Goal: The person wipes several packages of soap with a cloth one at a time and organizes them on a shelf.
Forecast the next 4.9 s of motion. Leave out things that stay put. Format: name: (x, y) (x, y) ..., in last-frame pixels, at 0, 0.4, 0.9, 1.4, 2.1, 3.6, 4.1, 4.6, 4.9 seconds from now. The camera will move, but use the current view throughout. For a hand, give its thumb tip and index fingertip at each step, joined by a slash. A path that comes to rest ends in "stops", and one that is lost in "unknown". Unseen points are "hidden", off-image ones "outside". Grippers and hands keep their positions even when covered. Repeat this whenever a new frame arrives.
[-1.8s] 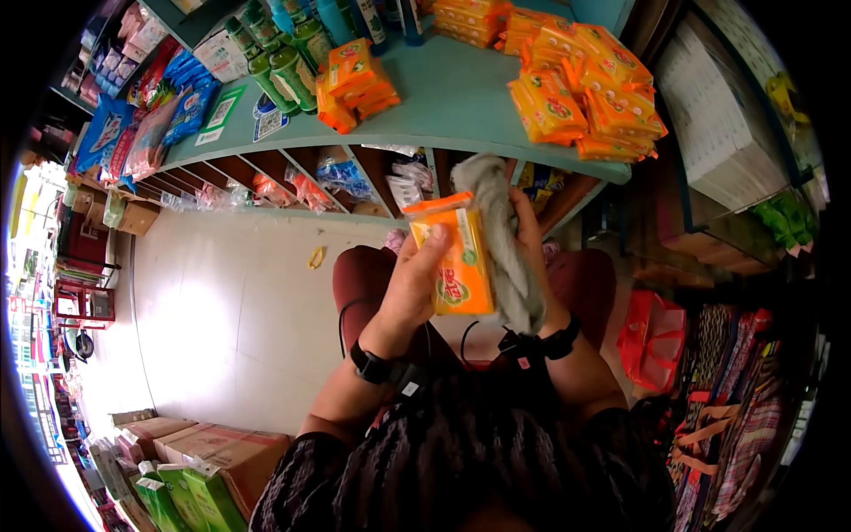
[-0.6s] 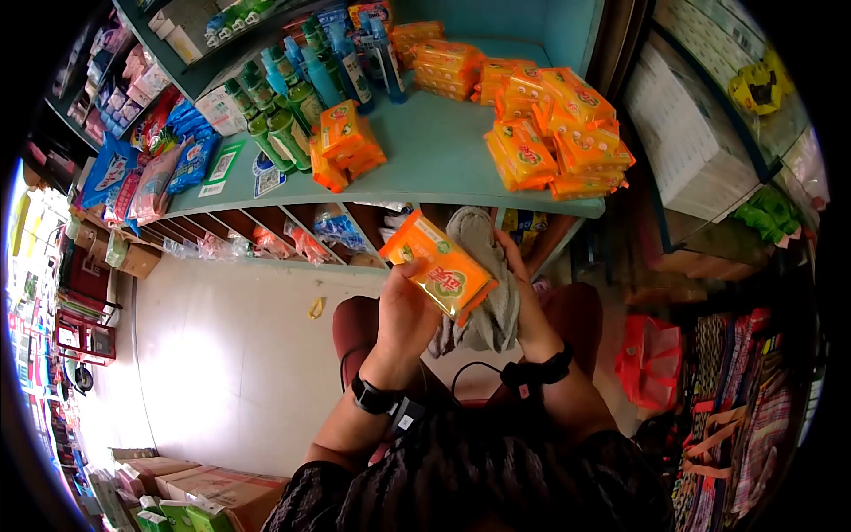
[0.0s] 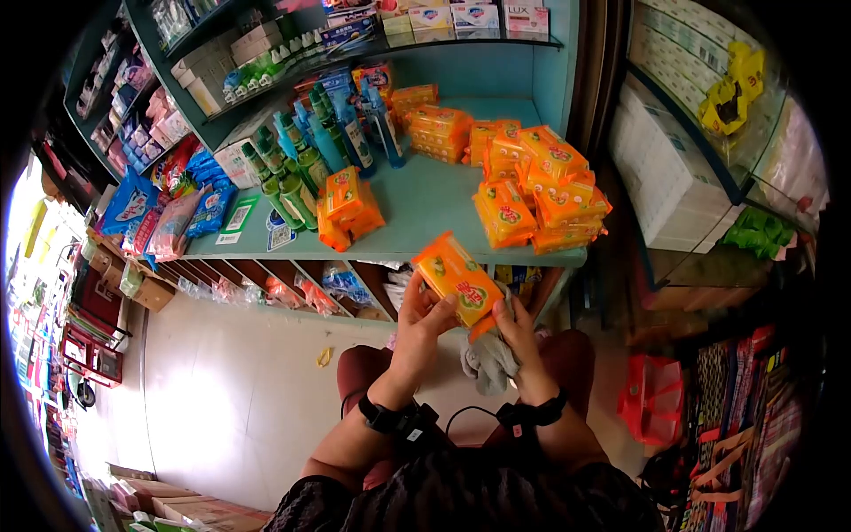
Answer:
grey cloth: (489, 359) (503, 339) (512, 339) (429, 333) (372, 348) (393, 302) (413, 317) (423, 310) (406, 308)
orange soap package: (459, 282) (494, 199) (506, 197) stops
orange soap package: (343, 193) (343, 193) (343, 193) (343, 193) (338, 193) (424, 335) (440, 346) (438, 349) (444, 339)
left hand: (451, 295)/(438, 263) (484, 201)/(475, 189) (497, 193)/(482, 185) (434, 319)/(418, 287) (351, 333)/(357, 314) (389, 302)/(367, 277) (398, 320)/(415, 306) (399, 319)/(420, 313) (405, 321)/(411, 302)
right hand: (499, 298)/(488, 293) (523, 305)/(510, 298) (538, 308)/(518, 303) (443, 319)/(430, 304) (339, 194)/(365, 200) (454, 318)/(432, 308) (474, 319)/(462, 318) (476, 319)/(466, 320) (475, 315)/(471, 315)

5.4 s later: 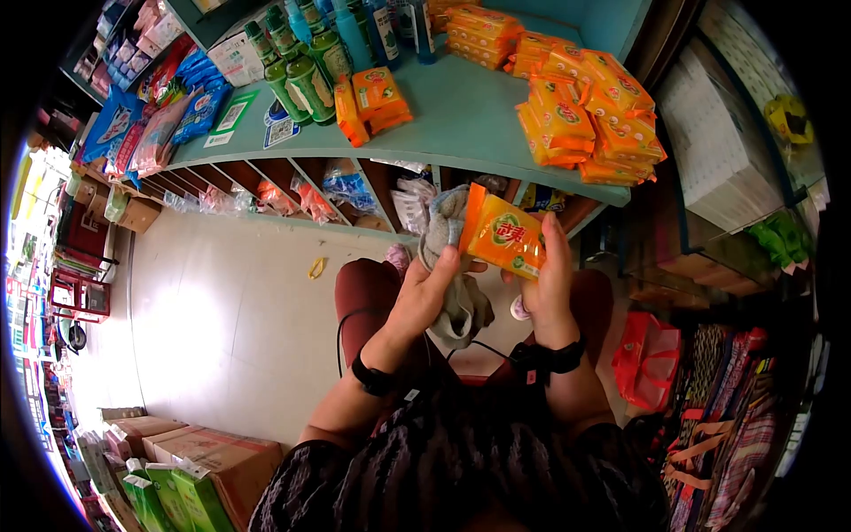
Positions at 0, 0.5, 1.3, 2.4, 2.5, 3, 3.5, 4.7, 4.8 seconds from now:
grey cloth: (449, 259) (451, 286) (457, 318) (465, 312) (469, 294) (463, 285) (457, 283) (453, 234) (455, 234)
orange soap package: (505, 233) (472, 243) (484, 251) (487, 219) (496, 203) (565, 91) (562, 102) stops
left hand: (455, 250)/(468, 235) (441, 241)/(466, 224) (459, 256)/(482, 247) (467, 251)/(486, 259) (469, 257)/(483, 261) (459, 259)/(476, 267) (450, 257)/(467, 262) (430, 235)/(439, 231) (433, 236)/(443, 226)
right hand: (557, 217)/(530, 216) (507, 243)/(492, 243) (489, 250)/(498, 203) (482, 255)/(503, 207) (498, 231)/(520, 185) (581, 85)/(587, 60) (552, 106)/(571, 81) (497, 230)/(491, 223) (485, 241)/(478, 232)

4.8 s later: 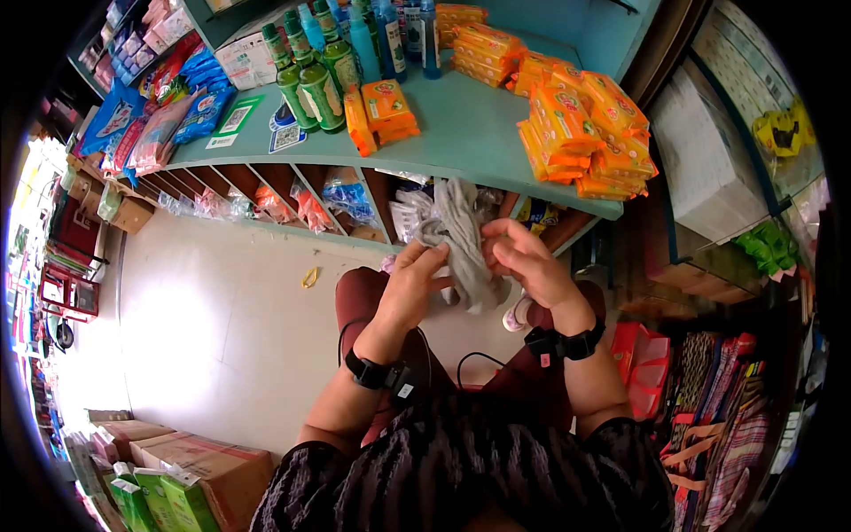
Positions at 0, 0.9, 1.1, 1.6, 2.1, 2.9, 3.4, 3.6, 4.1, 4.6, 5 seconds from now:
grey cloth: (463, 242) (498, 238) (480, 258) (473, 265) (492, 266) (480, 298) (495, 284) (508, 276) (498, 251) (501, 285) (489, 271)
orange soap package: (359, 122) (359, 122) (359, 122) (359, 122) (359, 122) (359, 122) (359, 122) (359, 122) (359, 122) (352, 113) (394, 190)
left hand: (441, 245)/(449, 235) (435, 245)/(429, 217) (430, 228)/(422, 198) (412, 232)/(418, 189) (408, 253)/(408, 237) (429, 283)/(427, 251) (446, 296)/(447, 270) (461, 283)/(458, 268) (514, 294)/(510, 263) (370, 118)/(350, 119) (388, 217)/(374, 188)
right hand: (493, 249)/(485, 241) (551, 223)/(538, 194) (534, 256)/(532, 230) (538, 264)/(528, 237) (569, 251)/(570, 241) (535, 305)/(545, 278) (545, 285)/(537, 253) (560, 244)/(570, 221) (550, 238)/(510, 224) (548, 254)/(512, 242) (535, 245)/(490, 233)

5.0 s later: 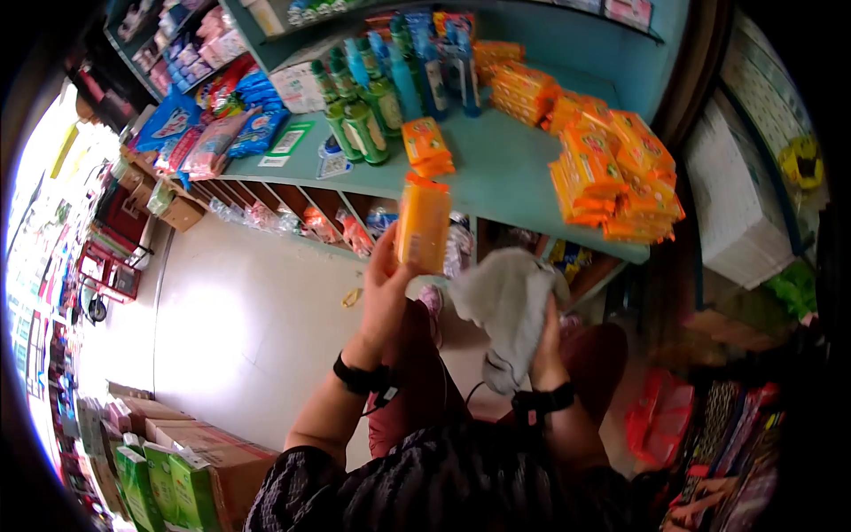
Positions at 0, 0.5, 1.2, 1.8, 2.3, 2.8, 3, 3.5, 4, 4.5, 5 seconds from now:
grey cloth: (508, 309) (549, 288) (554, 301) (563, 303) (558, 315) (559, 295) (557, 299) (546, 295) (544, 308) (550, 311) (544, 321)
orange soap package: (423, 226) (513, 282) (520, 317) (516, 342) (525, 309) (524, 297) (524, 300) (520, 287) (497, 276) (499, 260) (509, 276)
left hand: (413, 251)/(405, 223) (521, 332)/(500, 281) (505, 352)/(514, 299) (503, 354)/(515, 315) (500, 312)/(513, 291) (541, 335)/(507, 274) (527, 327)/(511, 274) (517, 290)/(517, 255) (505, 280)/(510, 270) (506, 275)/(513, 262) (495, 272)/(511, 263)
right hand: (553, 286)/(513, 272) (530, 284)/(526, 266) (558, 290)/(550, 273) (550, 305)/(546, 293) (580, 294)/(548, 278) (570, 301)/(534, 270) (569, 295)/(533, 268) (548, 285)/(520, 274) (554, 282)/(535, 275) (541, 289)/(539, 274) (560, 287)/(554, 276)

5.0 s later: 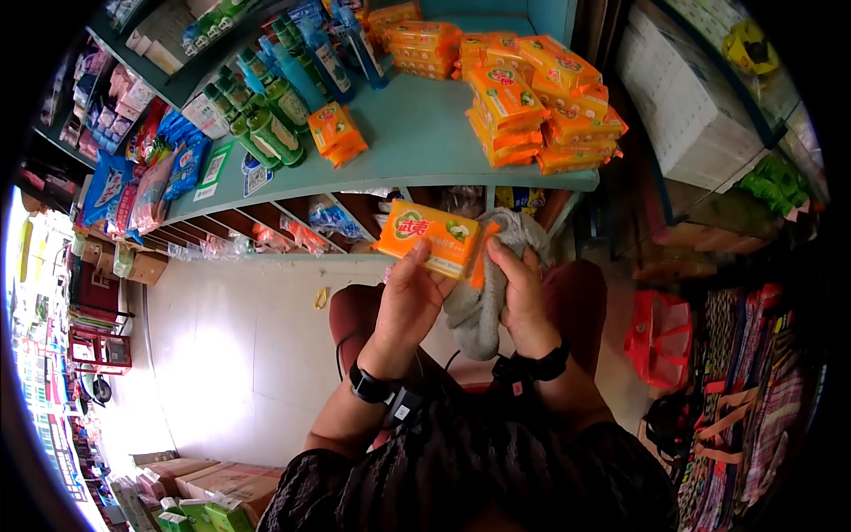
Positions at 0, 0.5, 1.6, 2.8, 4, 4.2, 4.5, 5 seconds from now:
grey cloth: (489, 279) (504, 283) (477, 273) (500, 254) (514, 265) (504, 266) (497, 269) (507, 298)
orange soap package: (436, 242) (432, 176) (456, 146) stops
orange soap package: (332, 128) (332, 128) (330, 119) (484, 296) (439, 297) (447, 310) (449, 314) (452, 305)
left hand: (417, 242)/(436, 227) (423, 179)/(423, 164) (368, 122)/(321, 99) (466, 342)/(466, 274) (405, 330)/(443, 287) (401, 328)/(453, 300) (402, 316)/(462, 298) (409, 326)/(456, 289)
right hand: (496, 239)/(488, 228) (522, 240)/(511, 236) (508, 240)/(476, 239) (521, 243)/(498, 240) (522, 289)/(514, 257) (500, 303)/(495, 265) (493, 289)/(484, 267) (526, 242)/(505, 241)

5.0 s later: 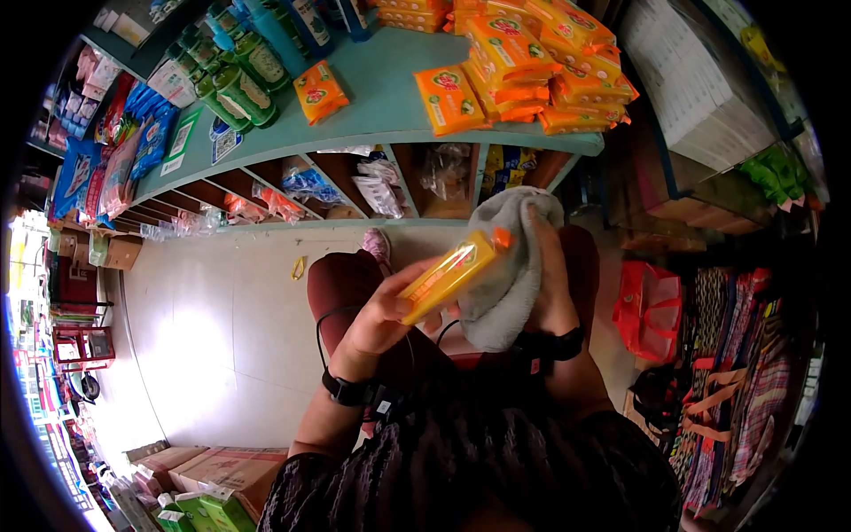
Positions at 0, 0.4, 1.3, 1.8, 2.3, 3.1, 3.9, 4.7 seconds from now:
grey cloth: (508, 269) (477, 228) (502, 234) (508, 226) (513, 237) (497, 240) stops
orange soap package: (449, 277) (479, 249) (444, 222) (449, 204) (436, 214) (437, 248) (415, 186) (458, 86)
left hand: (403, 304)/(453, 259) (458, 285)/(472, 245) (407, 233)/(425, 212) (430, 234)/(454, 224) (424, 224)/(435, 207) (415, 231)/(443, 227) (394, 147)/(400, 156) (442, 68)/(422, 65)
right hand: (530, 206)/(506, 204) (529, 216)/(497, 203) (478, 244)/(458, 216) (467, 238)/(469, 203) (491, 227)/(486, 211) (476, 266)/(488, 221) (530, 206)/(520, 198) (524, 210)/(516, 206)

